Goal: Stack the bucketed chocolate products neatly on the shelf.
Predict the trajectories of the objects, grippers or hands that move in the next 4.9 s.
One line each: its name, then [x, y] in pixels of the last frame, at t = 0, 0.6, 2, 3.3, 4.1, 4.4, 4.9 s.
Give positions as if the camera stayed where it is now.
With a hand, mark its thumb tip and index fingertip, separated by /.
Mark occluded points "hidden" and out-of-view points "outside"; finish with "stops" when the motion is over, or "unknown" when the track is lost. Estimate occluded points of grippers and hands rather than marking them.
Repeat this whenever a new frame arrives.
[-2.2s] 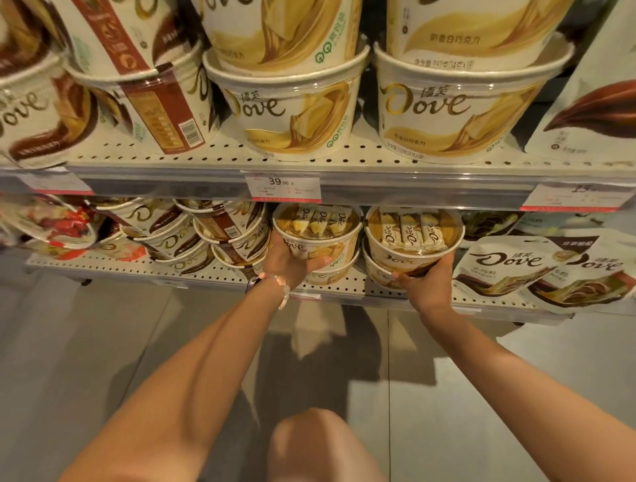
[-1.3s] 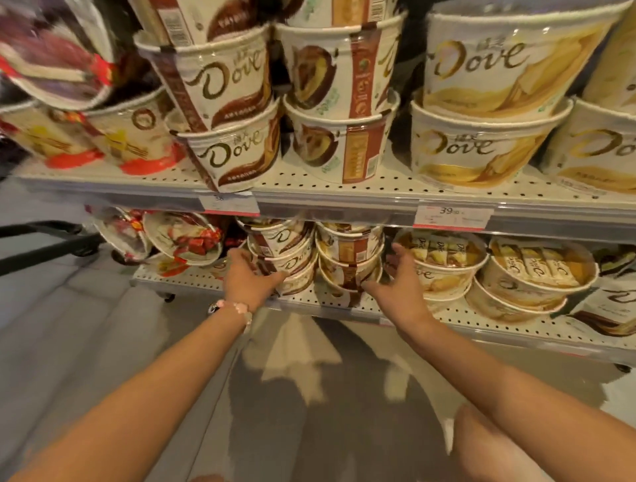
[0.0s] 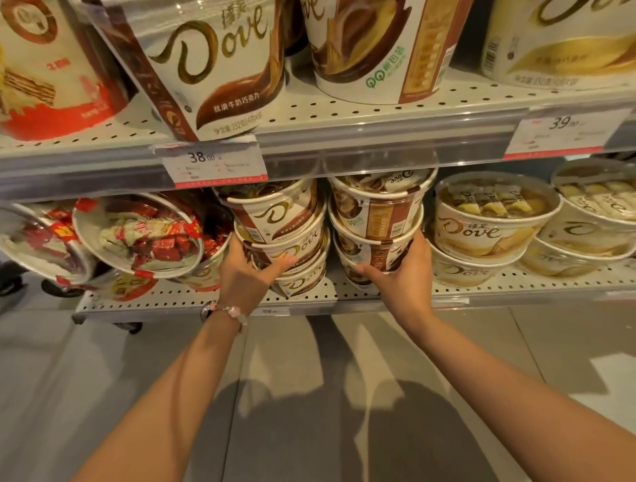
left hand: [299, 257]/[264, 226] [318, 276]/[247, 246] [339, 295]/[316, 277] [404, 287]/[347, 248] [389, 285]/[341, 245] [396, 282]/[337, 247] [393, 282]/[329, 247]
right hand: [355, 264]/[403, 218] [362, 285]/[408, 238] [371, 286]/[406, 243] [373, 284]/[410, 248] [369, 284]/[403, 242] [371, 283]/[401, 241] [404, 286]/[425, 246]

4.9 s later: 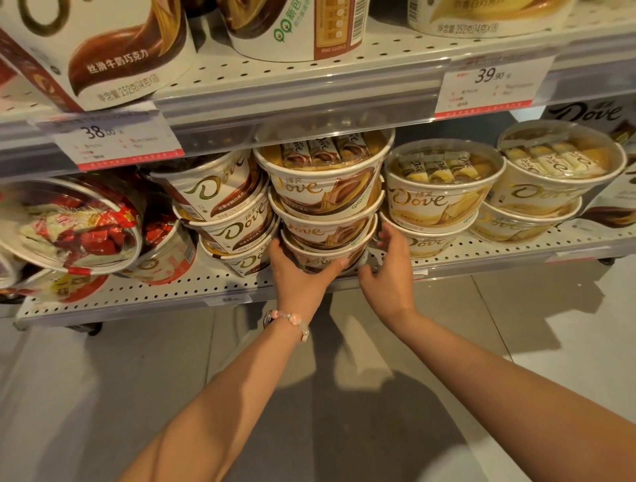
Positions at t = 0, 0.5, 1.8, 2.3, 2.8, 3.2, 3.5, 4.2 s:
left hand: [347, 259]/[282, 228] [338, 237]/[283, 192] [326, 206]/[264, 161] [259, 252]/[219, 241] [263, 253]/[193, 225] [251, 261]/[201, 234] [247, 263]/[204, 228] [256, 266]/[192, 246]
right hand: [361, 262]/[379, 219] [326, 237]/[365, 193] [329, 194]/[367, 149] [333, 246]/[357, 240] [254, 275]/[269, 232] [232, 272]/[265, 223] [238, 276]/[268, 227] [233, 278]/[266, 226]

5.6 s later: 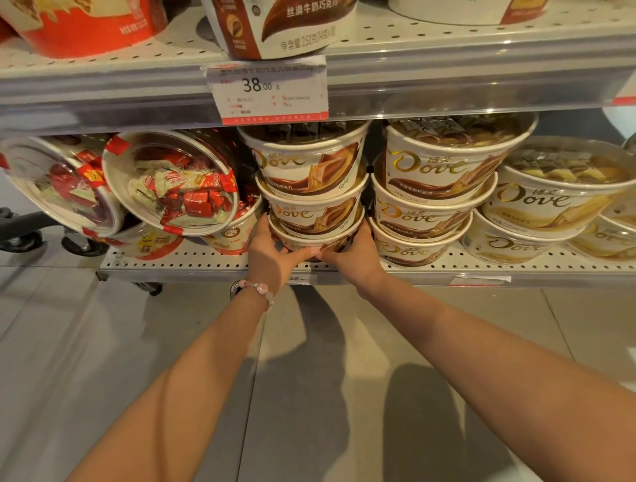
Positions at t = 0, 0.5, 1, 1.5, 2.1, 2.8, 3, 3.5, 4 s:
stack of three brown Dove tubs: [311, 189] [310, 192] [309, 191] [307, 190] [309, 192] [318, 211] stops
stack of three brown Dove tubs: [281, 26] [281, 26] [281, 26] [281, 26] [281, 26] [281, 26] outside outside outside
left hand: [317, 249]/[286, 212] [313, 251]/[286, 211] [333, 224]/[270, 177] [333, 218]/[251, 173] [329, 195]/[275, 153] outside outside outside outside
right hand: [309, 252]/[345, 213] [311, 247]/[345, 210] [317, 226]/[344, 184] [327, 217]/[354, 171] [322, 204]/[329, 157] outside outside outside [282, 7]/outside

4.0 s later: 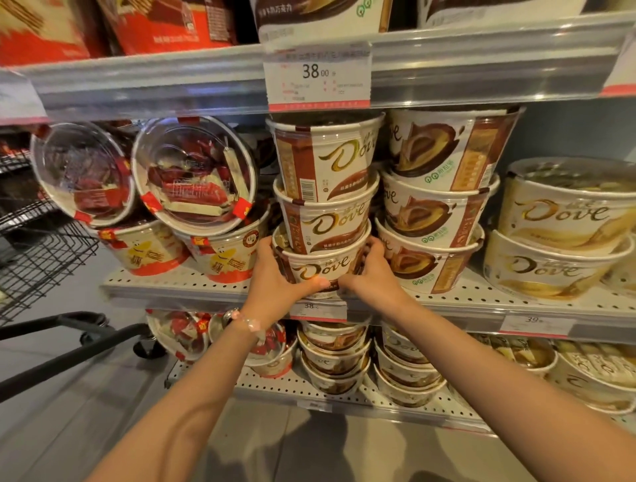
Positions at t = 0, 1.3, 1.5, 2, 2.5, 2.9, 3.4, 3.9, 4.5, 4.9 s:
stack of three brown Dove tubs: [440, 199] [440, 199] [440, 199] [440, 199] [440, 199] [440, 199] [414, 195] stops
left hand: [328, 282]/[285, 235] [322, 271]/[283, 238] [317, 271]/[283, 237] [310, 270]/[291, 231] [309, 267]/[284, 251] [414, 289]/[391, 251] [452, 270]/[389, 224] [431, 273]/[392, 230] [450, 274]/[395, 234] [445, 273]/[389, 221]
right hand: [328, 280]/[362, 233] [324, 282]/[348, 229] [322, 276]/[358, 230] [314, 274]/[367, 238] [346, 283]/[363, 238] [422, 283]/[475, 254] [417, 271]/[482, 225] [423, 273]/[484, 221] [414, 276]/[487, 234] [418, 272]/[479, 240]

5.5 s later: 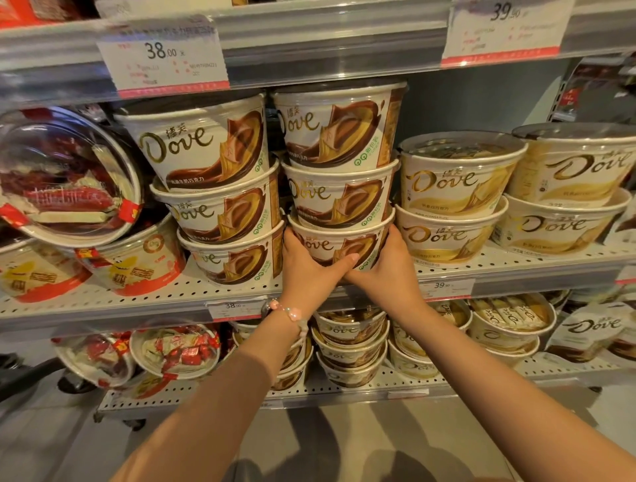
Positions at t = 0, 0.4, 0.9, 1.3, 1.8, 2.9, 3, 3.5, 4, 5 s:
stack of three brown Dove tubs: [340, 179] [340, 178] [341, 177] [343, 177] [340, 187] [365, 192] stops
cream and red Nestle wafer tub: [63, 178] [63, 178] [63, 178] [63, 178] [63, 178] [69, 181] [69, 180] [46, 179] [13, 173] [72, 185]
left hand: [358, 256]/[298, 215] [349, 257]/[302, 220] [354, 255]/[307, 228] [356, 255]/[304, 229] [341, 257]/[309, 230] outside outside outside outside outside
right hand: [332, 264]/[374, 215] [339, 259]/[374, 216] [340, 267]/[367, 220] [336, 268]/[372, 218] [340, 265]/[359, 224] [109, 225]/[148, 199] [114, 216]/[132, 213] [121, 214]/[114, 231] [64, 178]/[49, 179] [27, 239]/[138, 175]

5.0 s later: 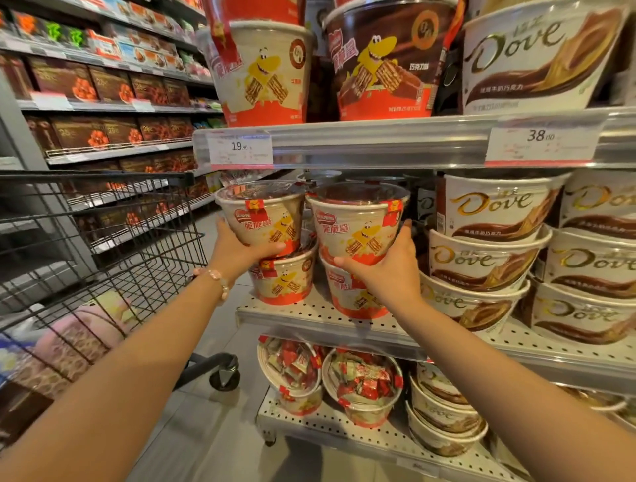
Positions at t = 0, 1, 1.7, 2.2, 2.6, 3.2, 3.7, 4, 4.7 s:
left hand: [285, 244]/[241, 216] [290, 245]/[253, 222] [269, 355]/[248, 345] [286, 376]/[260, 370] [283, 370]/[275, 375] [282, 354]/[262, 330] [295, 393]/[264, 351] [312, 385]/[280, 350] [314, 381]/[278, 353]
right hand: [332, 258]/[399, 219] [346, 256]/[399, 223] [380, 386]/[390, 357] [380, 394]/[407, 369] [383, 384]/[388, 380] [393, 366]/[388, 372] [395, 393]/[390, 381] [358, 398]/[390, 368] [358, 388]/[387, 369]

